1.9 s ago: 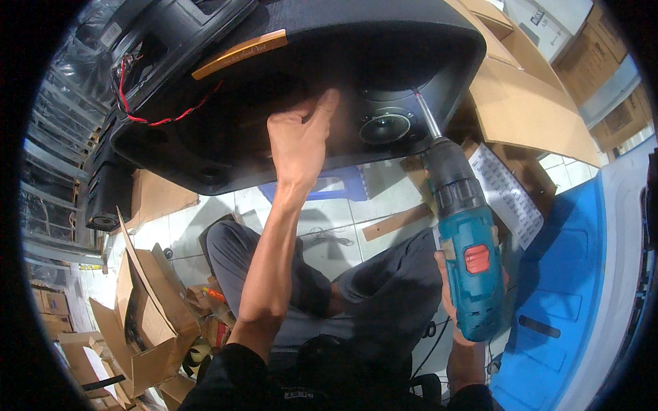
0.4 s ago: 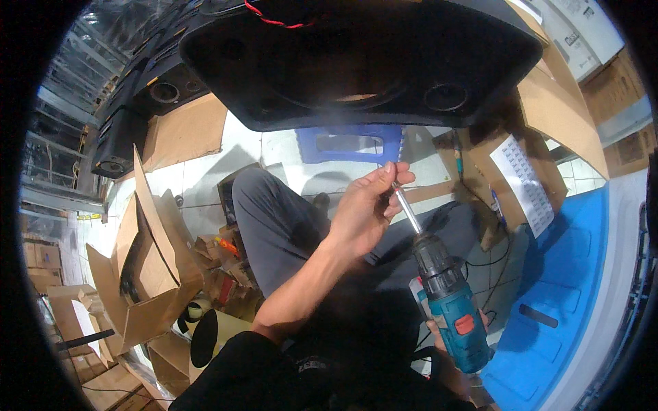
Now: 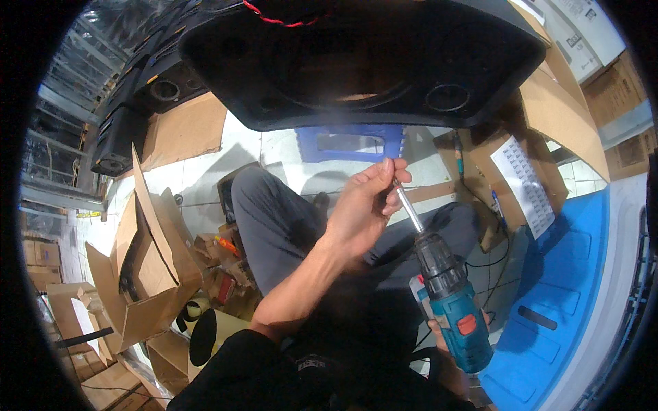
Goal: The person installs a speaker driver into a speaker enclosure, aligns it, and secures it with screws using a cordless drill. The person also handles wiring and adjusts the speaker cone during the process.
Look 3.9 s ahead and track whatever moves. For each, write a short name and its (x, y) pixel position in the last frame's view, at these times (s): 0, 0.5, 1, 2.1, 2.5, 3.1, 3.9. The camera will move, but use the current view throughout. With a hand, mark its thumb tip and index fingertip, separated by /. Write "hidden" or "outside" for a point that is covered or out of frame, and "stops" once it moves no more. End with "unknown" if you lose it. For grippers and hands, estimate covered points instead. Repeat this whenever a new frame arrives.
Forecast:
teal cordless drill: (452, 303) (554, 203) (557, 123) (539, 149) (535, 148) (513, 310) (509, 327)
small black screw: (394, 179) (474, 70) (470, 41) (468, 36) hidden hidden hidden
left hand: (386, 161)/(403, 166) (462, 59)/(483, 73) (462, 36)/(479, 45) (423, 32)/(416, 62) (422, 33)/(414, 65) (364, 190)/(371, 200) (408, 234)/(412, 227)
right hand: (422, 322)/(455, 305) (450, 267)/(500, 244) (458, 225)/(516, 203) (482, 216)/(512, 219) (480, 208)/(519, 194) (470, 309)/(487, 299) (447, 335)/(471, 319)

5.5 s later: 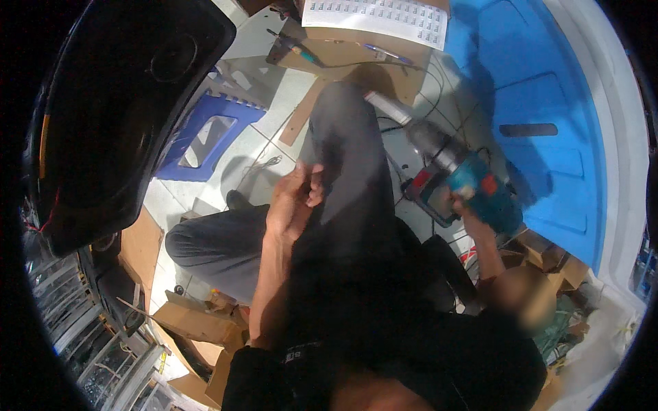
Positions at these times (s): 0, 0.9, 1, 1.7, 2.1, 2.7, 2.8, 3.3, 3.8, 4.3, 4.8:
teal cordless drill: (465, 180) (463, 136) (462, 139) (453, 163) stops
round black speaker driver: hidden hidden hidden hidden hidden (42, 138) (44, 131) hidden hidden hidden (98, 153)
left hand: (297, 161)/(317, 170) (285, 191)/(293, 195) (285, 191)/(294, 195) (186, 221)/(200, 224) (112, 247)/(129, 254) unknown
right hand: (446, 202)/(448, 184) (450, 148)/(453, 135) (450, 151)/(452, 138) (476, 203)/(476, 189) (128, 184)/(118, 171) unknown

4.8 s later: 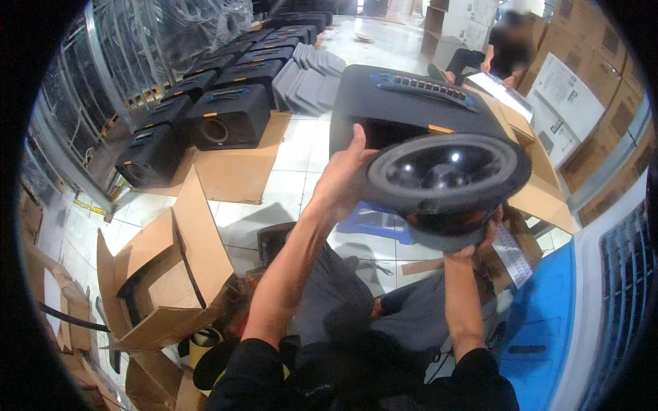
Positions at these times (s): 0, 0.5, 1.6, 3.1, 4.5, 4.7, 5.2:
round black speaker driver: (448, 185) (433, 232) (404, 220) (402, 171) (411, 167) stops
left hand: (366, 135)/(383, 161) (413, 171)/(406, 190) (415, 177)/(397, 185) (375, 150)/(364, 146) (375, 195)/(348, 185) (381, 201)/(348, 185) (378, 196)/(357, 198)
right hand: (450, 239)/(491, 209) (431, 259)/(462, 233) (428, 273)/(408, 254) (402, 205)/(407, 199) (405, 199)/(404, 199) (406, 199)/(404, 204) (405, 198)/(406, 207)

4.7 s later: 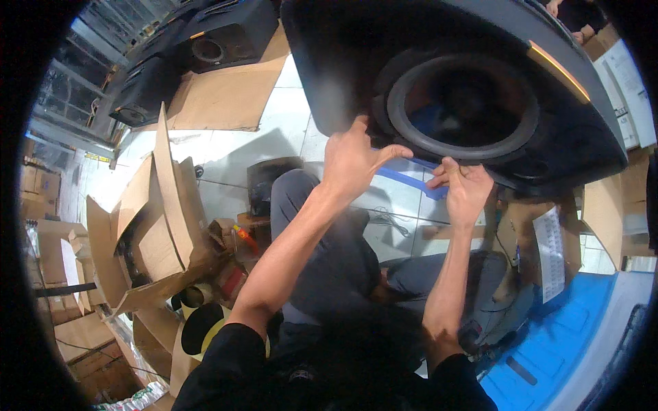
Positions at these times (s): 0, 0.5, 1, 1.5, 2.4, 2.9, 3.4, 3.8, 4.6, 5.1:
teal cordless drill: (478, 341) (478, 341) (478, 341) (478, 341) (478, 341) (470, 342) (486, 349) (449, 334) (431, 260) (431, 258)
round black speaker driver: (461, 106) (461, 106) (461, 102) (458, 99) (423, 69) (425, 72) (450, 105) (453, 122) (463, 120) (466, 117)
left hand: (405, 152)/(359, 120) (402, 143)/(369, 142) (403, 137)/(367, 137) (400, 136)/(366, 135) (381, 113)/(323, 99) (364, 121)/(362, 97) (401, 123)/(355, 117) (409, 126)/(366, 129) (415, 131)/(363, 107) (414, 132)/(365, 109)
right hand: (445, 156)/(441, 163) (445, 154)/(444, 167) (443, 149)/(443, 161) (446, 151)/(461, 165) (519, 307)/(523, 306) (446, 354)/(460, 346) (474, 348)/(481, 340) (454, 341)/(464, 330) (442, 264)/(454, 248) (443, 261)/(453, 245)

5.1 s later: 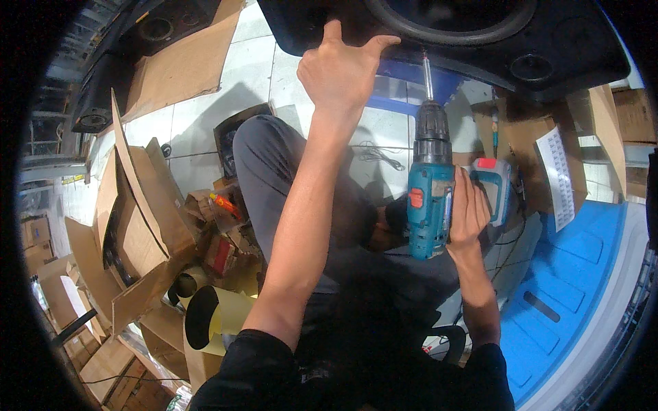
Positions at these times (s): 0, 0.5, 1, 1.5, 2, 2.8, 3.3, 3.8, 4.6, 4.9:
teal cordless drill: (434, 187) (430, 184) (430, 182) (430, 172) (436, 172) (441, 261) (445, 279) (436, 275) (484, 248) (511, 184)
round black speaker driver: (452, 12) outside outside outside outside outside stops
small black screw: hidden hidden hidden hidden hidden hidden (383, 147) (384, 154) (490, 12) outside
left hand: (391, 41)/(328, 25) (387, 42)/(329, 27) (389, 42)/(335, 35) (392, 41)/(333, 31) (388, 42)/(334, 34) (351, 139)/(359, 139) (364, 145)/(371, 139) (375, 142)/(386, 138) outside/(490, 12) outside
right hand: (450, 187)/(459, 166) (438, 188)/(456, 167) (439, 187)/(455, 164) (447, 178)/(457, 154) (455, 175)/(456, 150) (435, 272)/(455, 243) (467, 266)/(420, 279) (465, 273)/(414, 272) (453, 263)/(496, 219) (474, 193)/(523, 149)

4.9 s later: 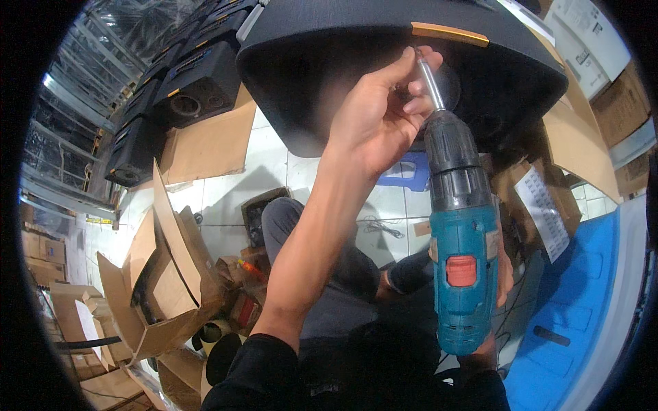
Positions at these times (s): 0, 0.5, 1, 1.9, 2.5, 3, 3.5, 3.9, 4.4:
teal cordless drill: (463, 234) (470, 219) (470, 216) (468, 208) (446, 305) (453, 322) (452, 323) (456, 324) (463, 315)
small black screw: hidden hidden hidden hidden hidden (402, 209) (404, 209) (404, 208) (417, 202)
left hand: (404, 53)/(425, 54) (390, 55)/(403, 72) (368, 34)/(368, 10) (371, 36)/(372, 10) (374, 244)/(381, 242) (393, 195)/(400, 195) (394, 195)/(400, 193) (395, 196)/(404, 197) (407, 192)/(416, 195)
right hand: (435, 247)/(478, 203) (441, 243)/(473, 214) (429, 247)/(471, 212) (441, 234)/(483, 179) (431, 321)/(439, 297) (472, 308)/(432, 331) (455, 326)/(412, 333) (480, 316)/(437, 333) (474, 308)/(444, 328)

